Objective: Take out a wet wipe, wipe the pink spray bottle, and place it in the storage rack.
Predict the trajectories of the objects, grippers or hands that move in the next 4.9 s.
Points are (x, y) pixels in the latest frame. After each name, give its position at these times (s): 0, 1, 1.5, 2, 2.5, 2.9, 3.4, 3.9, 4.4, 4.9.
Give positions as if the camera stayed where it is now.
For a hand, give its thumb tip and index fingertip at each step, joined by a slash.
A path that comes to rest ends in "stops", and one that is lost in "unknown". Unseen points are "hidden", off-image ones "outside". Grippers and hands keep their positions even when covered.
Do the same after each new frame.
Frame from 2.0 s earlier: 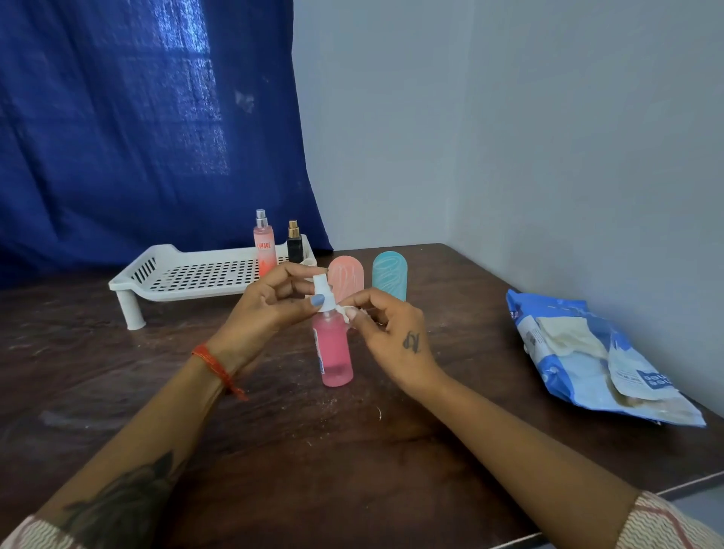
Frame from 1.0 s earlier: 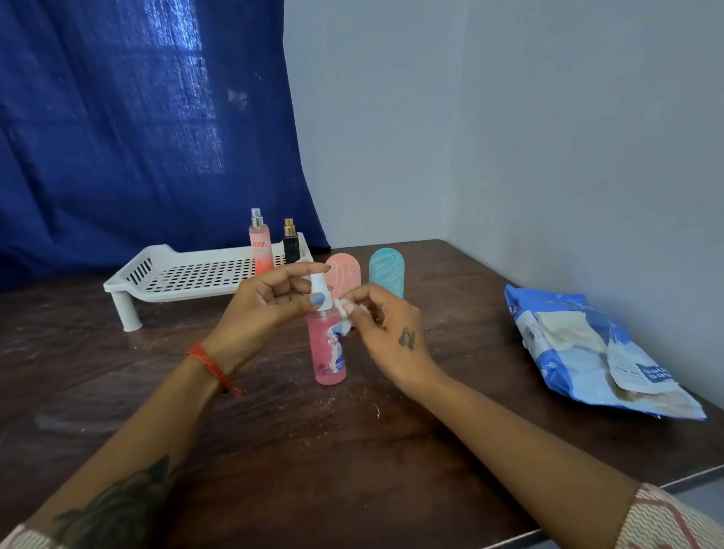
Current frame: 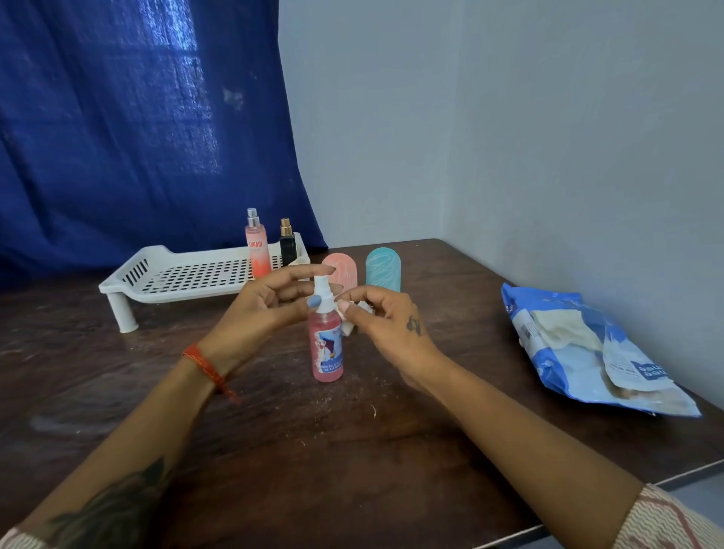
pink spray bottle with white nozzle: (326, 334) (317, 329) (315, 327) (312, 325) (325, 330) (330, 335) (329, 333) (329, 348) (327, 331) (329, 334)
crumpled white wet wipe: (353, 314) (345, 320) (336, 372) (322, 369) (352, 304) (334, 319) (358, 310) (324, 311) (357, 312) (321, 288)
left hand: (321, 299)/(332, 267) (311, 293)/(315, 259) (309, 292)/(313, 259) (320, 329)/(316, 256) (332, 333)/(332, 258) (340, 336)/(338, 256) (334, 337)/(339, 258) (340, 341)/(344, 261) (335, 336)/(336, 260) (334, 339)/(338, 254)
right hand: (341, 299)/(335, 298) (342, 320)/(339, 313) (337, 363)/(331, 363) (340, 370)/(323, 372) (351, 300)/(350, 292) (336, 317)/(329, 309) (346, 302)/(344, 297) (326, 316)/(320, 304) (350, 305)/(348, 302) (335, 309)/(324, 293)

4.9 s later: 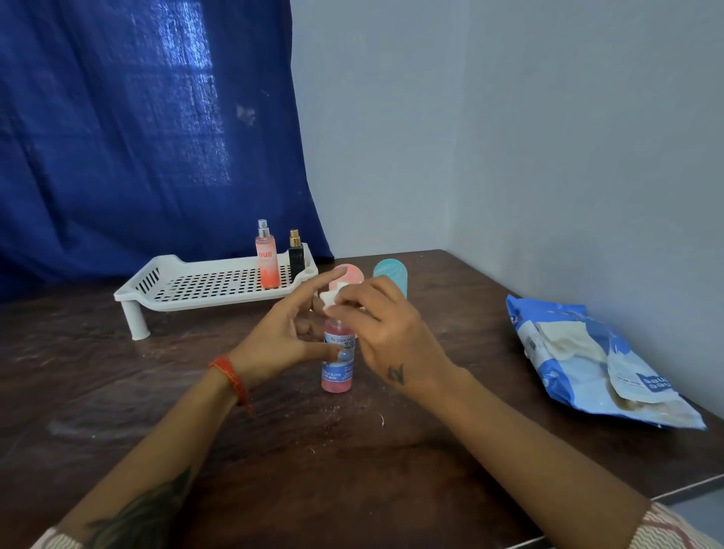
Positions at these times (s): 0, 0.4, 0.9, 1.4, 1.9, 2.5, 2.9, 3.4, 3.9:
pink spray bottle with white nozzle: (338, 343) (340, 343) (339, 342) (334, 316) (334, 327) (332, 337) (330, 339) (250, 246) (227, 252)
crumpled white wet wipe: (331, 298) (369, 282) (367, 307) (369, 344) (373, 366) (384, 366) stops
left hand: (343, 348)/(348, 265) (345, 347)/(347, 266) (344, 346)/(344, 263) (339, 317)/(318, 243) (341, 335)/(327, 254) (339, 348)/(328, 255) (335, 341)/(315, 250) (249, 276)/(216, 252) (244, 288)/(212, 265)
right hand: (344, 318)/(334, 302) (386, 280)/(370, 278) (371, 317)/(362, 300) (361, 364)/(356, 343) (377, 362)/(369, 355) (338, 345)/(312, 288) (332, 343)/(319, 308) (258, 256)/(248, 220) (233, 254)/(218, 228)

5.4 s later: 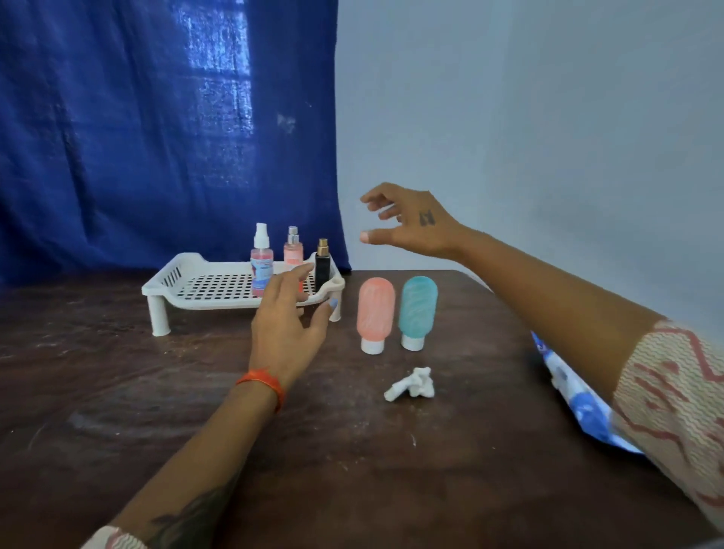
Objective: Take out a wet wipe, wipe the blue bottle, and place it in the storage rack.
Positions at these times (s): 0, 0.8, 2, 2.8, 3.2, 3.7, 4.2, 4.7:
crumpled white wet wipe: (413, 385) (413, 385) (415, 319) (403, 313) (398, 320) (404, 323) (412, 319) (402, 315)
blue squeeze bottle with white cap: (417, 311) (433, 296) (385, 348) (385, 356) stops
left hand: (334, 299)/(313, 262) (377, 333)/(364, 283) (409, 387)/(389, 297) (403, 397)/(389, 304) (402, 397)/(387, 303) (404, 399)/(392, 304) (405, 407)/(393, 303) (401, 407)/(392, 304)
right hand: (358, 234)/(364, 201) (423, 301)/(441, 279) (407, 318)/(410, 314) (402, 323)/(404, 293) (393, 320)/(391, 308) (396, 322)/(393, 309) (399, 320)/(401, 306) (396, 315)/(396, 301)

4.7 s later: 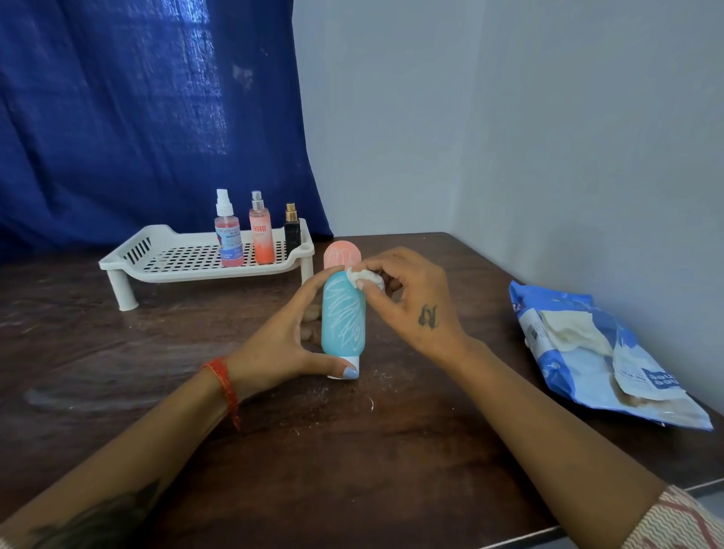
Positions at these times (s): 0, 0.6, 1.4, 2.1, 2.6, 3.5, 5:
crumpled white wet wipe: (364, 278) (367, 289) (367, 287) (349, 285) (358, 285) (356, 283) (369, 270)
right hand: (356, 279)/(356, 264) (355, 286)/(353, 271) (354, 286)/(351, 271) (343, 287)/(343, 267) (349, 284)/(350, 266) (352, 283)/(350, 266) (358, 268)/(366, 255)

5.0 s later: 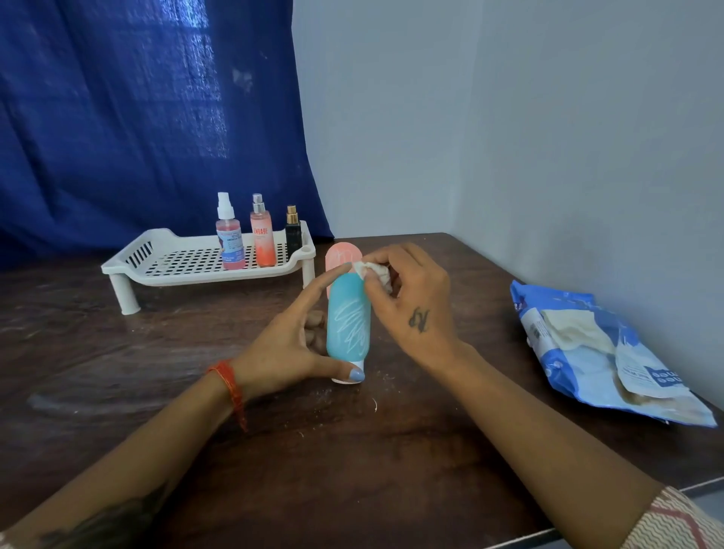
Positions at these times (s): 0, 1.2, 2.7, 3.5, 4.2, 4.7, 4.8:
crumpled white wet wipe: (371, 272) (371, 289) (367, 293) (371, 302) (368, 291) (366, 294) (363, 305)
right hand: (360, 269)/(368, 256) (359, 290)/(361, 280) (356, 292)/(359, 284) (356, 296)/(360, 294) (359, 286)/(360, 280) (355, 289)/(357, 283) (352, 298)/(353, 294)

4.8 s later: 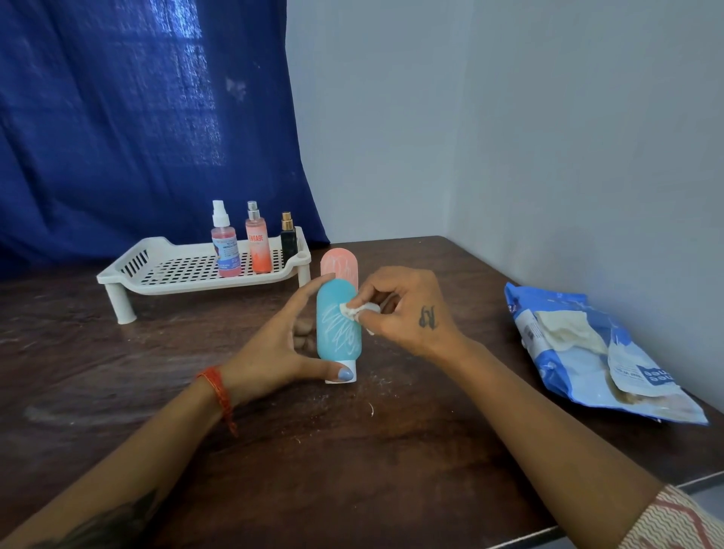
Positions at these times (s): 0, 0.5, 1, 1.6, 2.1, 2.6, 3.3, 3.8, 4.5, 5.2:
crumpled white wet wipe: (359, 310) (359, 311) (360, 308) (354, 301) (349, 301) (345, 304) (350, 311) (346, 315) (341, 310) (332, 304)
right hand: (347, 304)/(349, 299) (345, 307)/(345, 298) (345, 306)/(344, 295) (344, 302)/(341, 288) (339, 302)/(339, 280) (337, 305)/(336, 288) (339, 309)/(335, 297) (338, 311)/(330, 302) (336, 309)/(325, 296) (328, 311)/(324, 291)

